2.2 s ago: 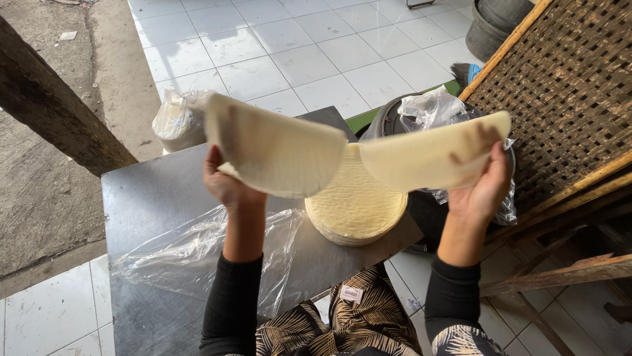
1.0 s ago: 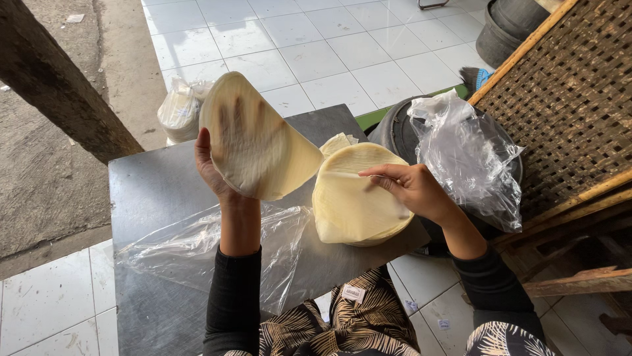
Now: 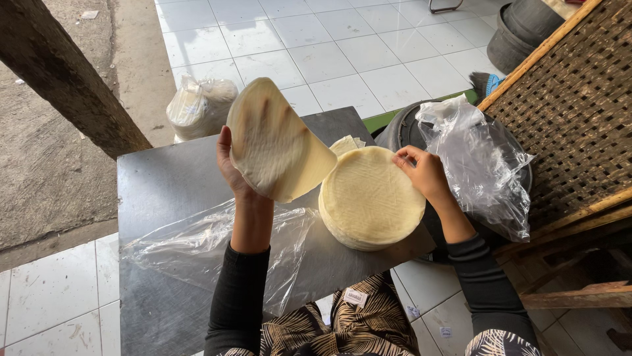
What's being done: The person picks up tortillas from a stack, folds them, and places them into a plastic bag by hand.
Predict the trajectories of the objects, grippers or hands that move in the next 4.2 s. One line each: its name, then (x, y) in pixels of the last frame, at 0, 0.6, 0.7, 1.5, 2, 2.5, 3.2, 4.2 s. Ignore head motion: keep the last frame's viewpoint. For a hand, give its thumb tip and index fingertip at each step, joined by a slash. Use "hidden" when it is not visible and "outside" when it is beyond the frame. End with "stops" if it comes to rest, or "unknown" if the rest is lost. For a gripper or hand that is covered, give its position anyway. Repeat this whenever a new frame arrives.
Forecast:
thin round tortilla: (373, 196) (429, 185) stops
thin round tortilla: (275, 143) (334, 160) (335, 161) (349, 152) (353, 153) (357, 152) (352, 161) (346, 148)
left hand: (226, 130)/(250, 113) (282, 136)/(315, 126) (286, 136)/(324, 127) (334, 154)/(338, 113) (362, 175)/(377, 133) (356, 171)/(371, 130) (359, 172)/(376, 134) (319, 154)/(321, 113)
right hand: (393, 160)/(397, 157) (388, 155)/(397, 145) (366, 168)/(371, 161) (346, 177)/(351, 170) (367, 180)/(367, 174) (368, 177)/(362, 176) (369, 178)/(364, 178) (335, 163)/(336, 158)

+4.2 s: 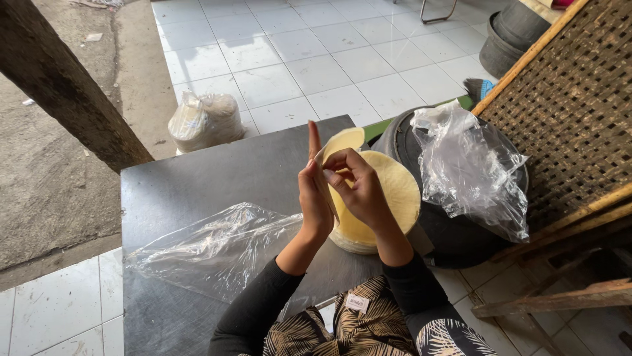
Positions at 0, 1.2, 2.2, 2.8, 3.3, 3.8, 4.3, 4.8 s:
thin round tortilla: (338, 158) (341, 182) (358, 199) (357, 206) (373, 202) (348, 209) (349, 227) (358, 212)
left hand: (312, 165)/(313, 126) (319, 162)/(346, 141) (352, 160)/(368, 155) (361, 178)/(373, 178) (348, 165)/(370, 164) (328, 157)/(335, 157) (366, 199)/(364, 194) (362, 200)/(352, 169)
right hand: (328, 173)/(329, 168) (365, 172)/(355, 171) (370, 182)/(369, 189) (376, 190)/(374, 180) (391, 187)/(394, 189) (384, 201)/(387, 207) (372, 195)/(373, 192) (384, 191)/(382, 187)

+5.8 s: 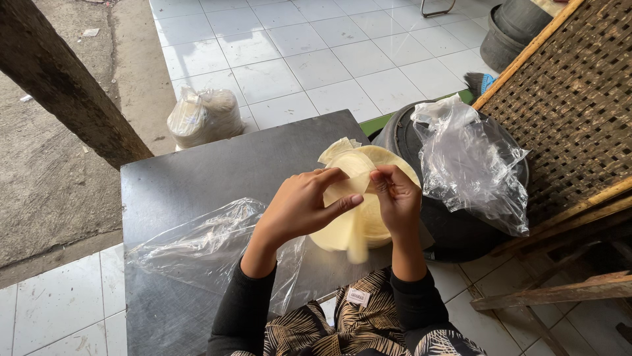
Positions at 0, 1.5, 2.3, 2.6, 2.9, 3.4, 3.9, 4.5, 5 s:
thin round tortilla: (348, 203) (238, 175) (253, 173) (261, 174) (305, 200) (367, 164) (365, 176) (369, 188) (370, 190)
thin round tortilla: hidden (396, 194) (364, 191) (364, 191) (373, 198) (373, 198) hidden hidden hidden
left hand: (359, 201)/(346, 186) (196, 123)/(209, 117) (224, 123)/(237, 119) (238, 125)/(251, 122) (313, 151)/(322, 154) (339, 155)/(337, 150) (350, 209)/(350, 207) (364, 213)/(364, 190) (356, 181)/(346, 154)
right hand: (371, 176)/(368, 172) (427, 137)/(419, 131) (372, 151)/(374, 149) (377, 151)/(381, 146) (357, 178)/(353, 141) (393, 145)/(392, 138) (399, 197)/(389, 189) (403, 207)/(391, 202) (394, 176)/(403, 164)

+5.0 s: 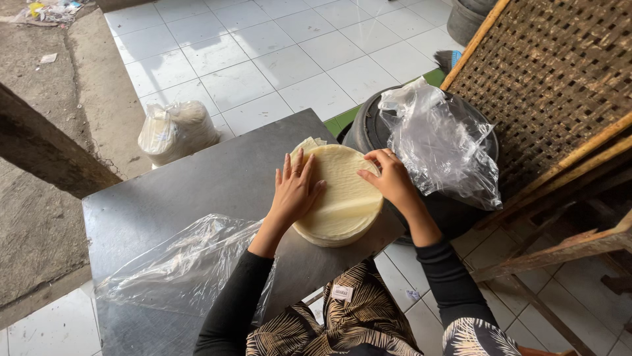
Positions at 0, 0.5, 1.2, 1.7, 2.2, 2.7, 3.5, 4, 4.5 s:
bunch of tortillas: hidden hidden (327, 195) (329, 198) (329, 200) (332, 204) (330, 196) (359, 199) (341, 199)
left hand: (324, 182)/(311, 156) (352, 203)/(338, 170) (292, 202)/(267, 178) (301, 188)/(283, 173) (302, 190)/(289, 177) (300, 201)/(304, 185) (307, 179)/(297, 173) (347, 195)/(341, 175) (314, 178)/(307, 170)
right hand: (360, 173)/(367, 159) (360, 161)/(362, 159) (342, 167)/(351, 142) (318, 180)/(295, 154) (317, 182)/(302, 163) (333, 172)/(317, 173) (329, 175)/(323, 164) (391, 186)/(387, 168) (366, 159)/(361, 154)

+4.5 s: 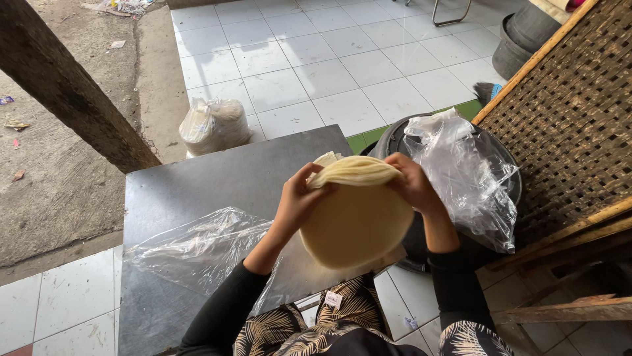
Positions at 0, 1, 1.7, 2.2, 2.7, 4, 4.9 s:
bunch of tortillas: (355, 211) (352, 218) (351, 216) (364, 216) (371, 213) (275, 240) (265, 232)
clear plastic bag: (207, 250) (207, 250) (207, 250) (207, 250) (207, 250) (261, 237) (243, 236)
left hand: (333, 186)/(328, 177) (307, 207)/(304, 205) (332, 187)/(332, 192) (319, 214)/(311, 203) (272, 251)/(267, 252) (329, 303)/(333, 283) (305, 288)/(301, 289)
right hand: (385, 176)/(382, 170) (386, 206)/(375, 189) (349, 210)/(356, 190) (364, 215)/(365, 197) (383, 207)/(372, 192) (285, 264)/(279, 244) (275, 238)/(269, 223)

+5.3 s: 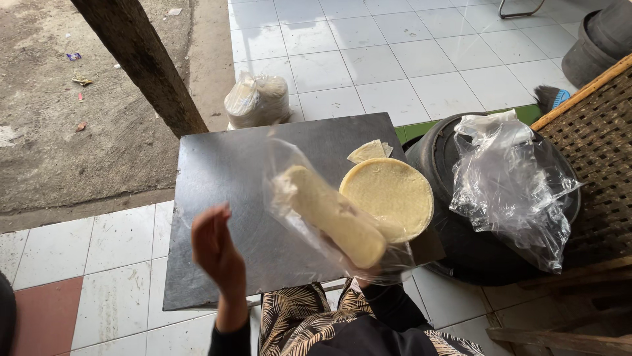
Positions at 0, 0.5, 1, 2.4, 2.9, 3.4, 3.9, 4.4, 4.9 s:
bunch of tortillas: (331, 216) (364, 214) (370, 218) (367, 222) (384, 219) (355, 192) (355, 192) (348, 207) (371, 213)
clear plastic bag: (334, 216) (367, 204) (375, 205) (357, 209) (400, 221) (370, 196) (366, 207) (368, 224) (400, 232)
left hand: (222, 218)/(222, 210) (319, 200)/(306, 177) (326, 176)/(322, 172) (279, 177)/(279, 166) (329, 234)/(331, 219) (366, 256)/(334, 225) (370, 302)/(356, 296) (297, 188)/(288, 174) (315, 179)/(319, 179)
right hand: (365, 220)/(345, 208) (374, 214)/(355, 203) (369, 225)/(355, 212) (377, 227)/(359, 218) (396, 228)/(397, 204) (356, 207)/(370, 175) (357, 196)/(369, 168) (355, 229)/(361, 205) (377, 226)/(382, 204)

